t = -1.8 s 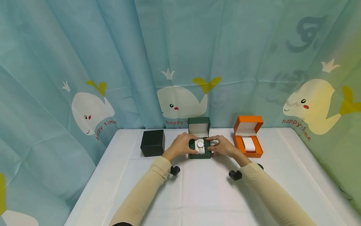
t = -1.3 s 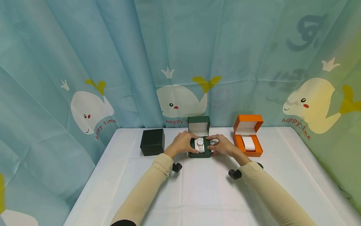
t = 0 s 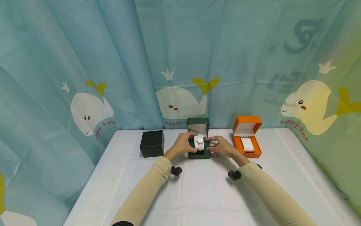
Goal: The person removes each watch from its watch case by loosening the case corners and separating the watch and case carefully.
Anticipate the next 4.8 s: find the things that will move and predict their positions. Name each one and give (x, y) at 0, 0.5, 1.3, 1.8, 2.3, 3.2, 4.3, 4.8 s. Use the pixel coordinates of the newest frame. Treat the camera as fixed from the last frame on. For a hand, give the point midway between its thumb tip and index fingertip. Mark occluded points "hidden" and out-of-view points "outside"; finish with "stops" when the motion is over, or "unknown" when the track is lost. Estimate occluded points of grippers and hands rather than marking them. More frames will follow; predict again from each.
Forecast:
right hand: (206, 145) (206, 145) (206, 145) (206, 145) (206, 144) (203, 138) (198, 141) (198, 141)

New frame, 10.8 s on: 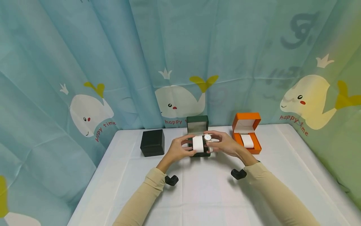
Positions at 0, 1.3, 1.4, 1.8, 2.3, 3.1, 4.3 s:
white wristwatch: (208, 139) (208, 142) (207, 142) (207, 142) (207, 145) (205, 154) (200, 167)
white watch pillow: (198, 144) (194, 142) (194, 142) (193, 140) (193, 138) stops
left hand: (196, 144) (192, 142) (192, 142) (191, 140) (191, 139) stops
right hand: (205, 139) (206, 142) (206, 142) (205, 143) (206, 146) (203, 156) (198, 169)

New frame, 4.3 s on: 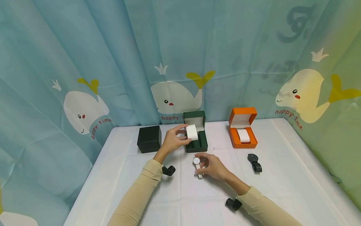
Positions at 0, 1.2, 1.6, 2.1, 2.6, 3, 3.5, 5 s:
white watch pillow: (192, 132) (193, 133) (192, 132) (193, 132) (194, 133) (195, 134) (195, 135) (196, 139)
left hand: (190, 133) (190, 132) (190, 131) (191, 132) (192, 133) (193, 134) (193, 136) (195, 139)
right hand: (195, 165) (196, 164) (196, 162) (197, 160) (199, 158) (200, 157) (201, 156) (204, 155)

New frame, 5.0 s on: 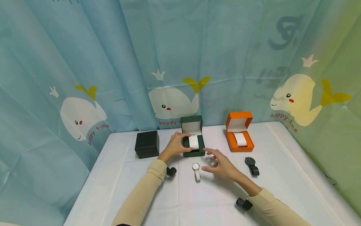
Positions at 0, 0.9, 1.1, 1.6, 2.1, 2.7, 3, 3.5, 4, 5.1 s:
left hand: (192, 143) (193, 144) (192, 144) (192, 143) (189, 139) (186, 141) (180, 139) (165, 137) (153, 138) (138, 143)
right hand: (202, 159) (202, 159) (202, 159) (203, 157) (203, 155) (199, 154) (196, 152) (189, 150) (179, 150) (161, 145)

